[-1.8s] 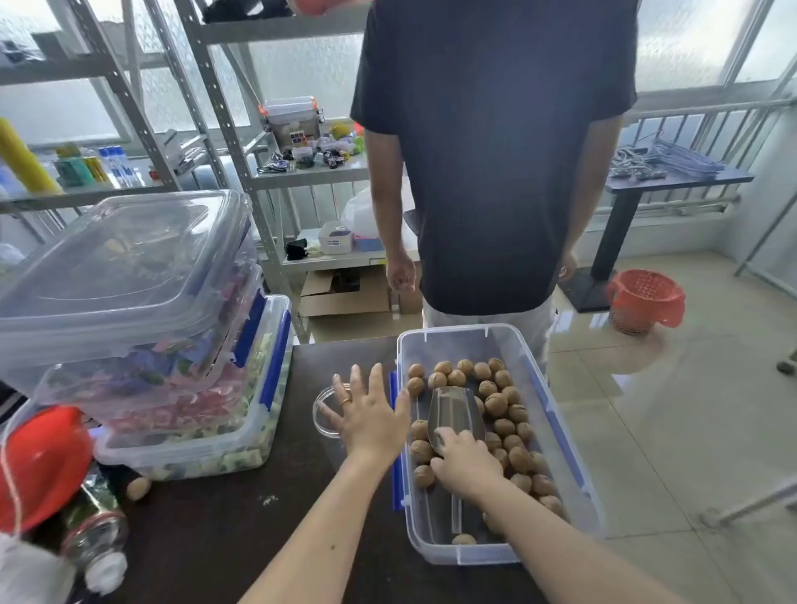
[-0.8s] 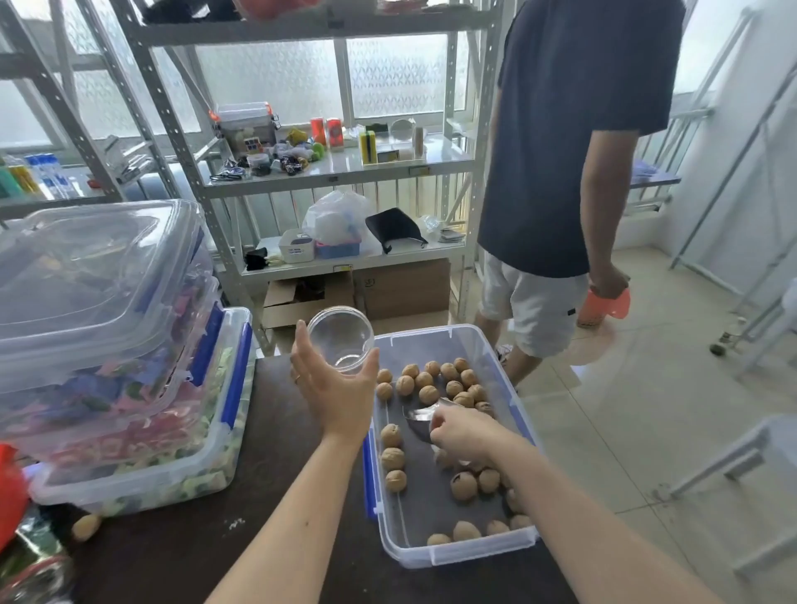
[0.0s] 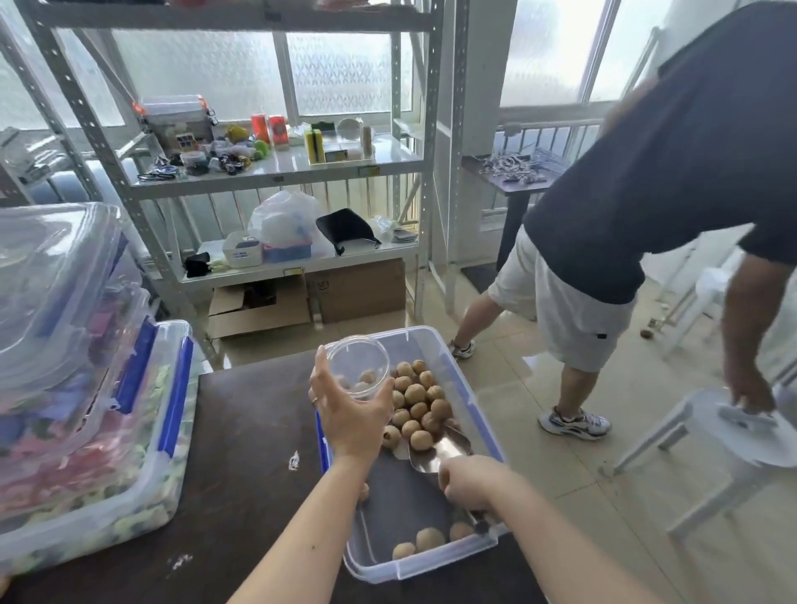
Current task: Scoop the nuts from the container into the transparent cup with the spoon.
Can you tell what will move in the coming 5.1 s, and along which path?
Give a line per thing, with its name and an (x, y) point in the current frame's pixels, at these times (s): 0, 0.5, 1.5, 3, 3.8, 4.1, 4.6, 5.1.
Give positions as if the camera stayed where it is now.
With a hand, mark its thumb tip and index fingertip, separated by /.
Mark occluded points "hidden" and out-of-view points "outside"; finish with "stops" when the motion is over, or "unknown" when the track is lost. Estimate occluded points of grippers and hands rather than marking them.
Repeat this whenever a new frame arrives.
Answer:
transparent plastic cup: (359, 374) (345, 378) (359, 373) (316, 352) (294, 351) (300, 355) (372, 365) (391, 390)
metal scoop: (443, 453) (402, 409) (438, 351) (377, 459) (368, 402) (380, 369) (442, 336) (451, 346)
left hand: (395, 380)/(326, 346) (381, 387)/(306, 355) (393, 388)/(321, 344) (352, 362)/(270, 323) (334, 369)/(244, 328) (342, 369)/(253, 328) (408, 381)/(339, 334) (425, 408)/(360, 357)
right hand: (457, 486)/(446, 486) (424, 421)/(404, 418) (469, 393)/(462, 383) (402, 477)/(407, 484) (369, 436)/(361, 435) (388, 411)/(387, 410) (488, 371)/(484, 380) (485, 334)/(509, 348)

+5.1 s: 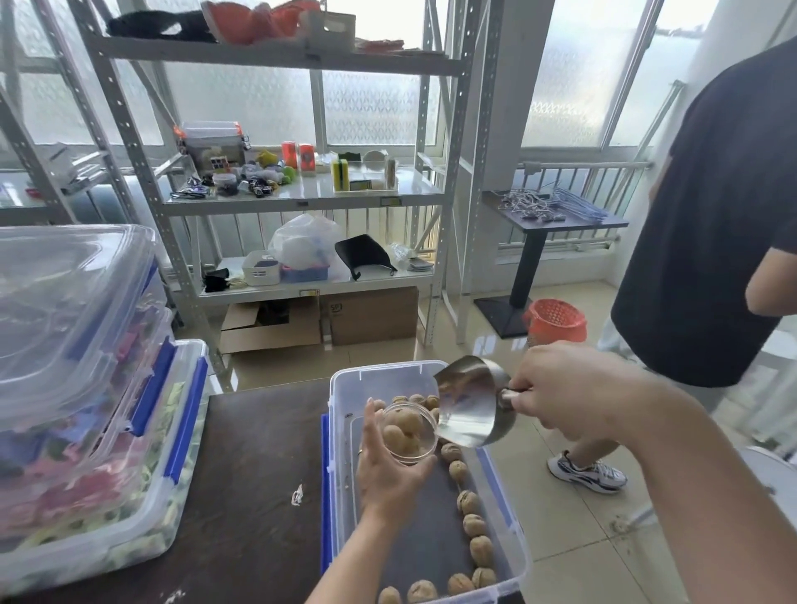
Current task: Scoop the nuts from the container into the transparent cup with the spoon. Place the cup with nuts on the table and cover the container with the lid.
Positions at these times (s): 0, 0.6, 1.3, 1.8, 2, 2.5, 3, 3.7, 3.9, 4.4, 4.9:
transparent plastic cup: (406, 436) (371, 403) (352, 424) (387, 428) (395, 429) (400, 438) (396, 432) (372, 398) (348, 395) (263, 458) (269, 510)
metal scoop: (473, 400) (441, 494) (411, 433) (450, 398) (462, 400) (462, 415) (452, 392) (437, 418) (415, 444) (390, 476) (391, 490)
left hand: (438, 457)/(375, 397) (410, 415)/(328, 366) (393, 448)/(309, 391) (422, 449)/(351, 389) (428, 452)/(362, 391) (429, 459)/(369, 399) (430, 452)/(366, 393) (412, 417)/(329, 360) (391, 415)/(302, 357) (304, 462)/(215, 423) (310, 516)/(221, 474)
right hand: (509, 392)/(535, 409) (469, 500)/(474, 512) (416, 465)/(405, 475) (479, 437)/(470, 456) (509, 441)/(486, 445) (490, 403)/(512, 421) (492, 372)/(495, 374) (450, 458)/(452, 462) (425, 474)/(428, 479) (397, 507)/(409, 491) (332, 429)/(349, 385)

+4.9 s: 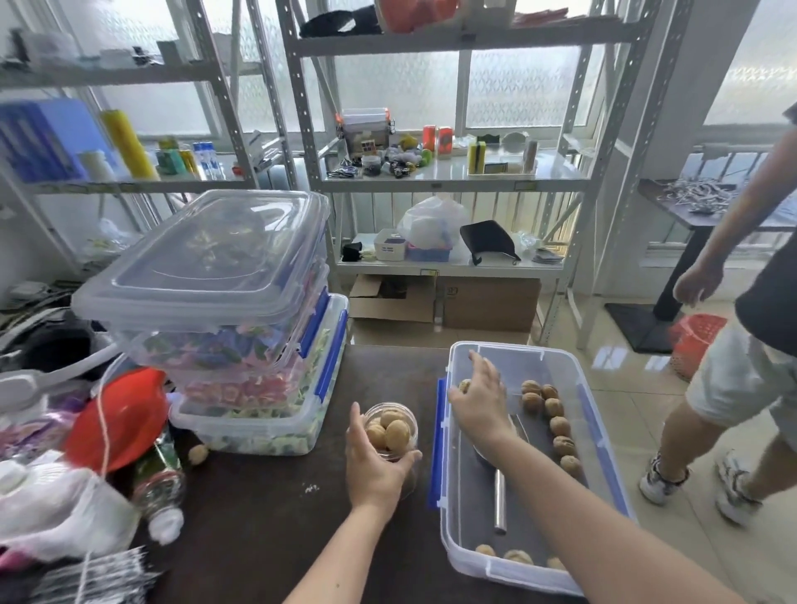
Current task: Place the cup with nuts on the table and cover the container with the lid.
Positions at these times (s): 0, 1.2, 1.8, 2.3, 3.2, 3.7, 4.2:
clear plastic container lid: (214, 253) (281, 231) (513, 310) (528, 436) (524, 455) stops
left hand: (423, 456)/(357, 401) (135, 248)/(119, 255) (432, 302)/(433, 327) (460, 429)/(447, 439) (455, 437)/(434, 445) (463, 438)/(432, 447) (460, 440)/(445, 445)
right hand: (453, 385)/(471, 351) (354, 264)/(343, 264) (592, 347)/(581, 352) (625, 463)/(630, 502) (597, 477)/(602, 482) (588, 468)/(599, 476) (600, 466)/(608, 468)

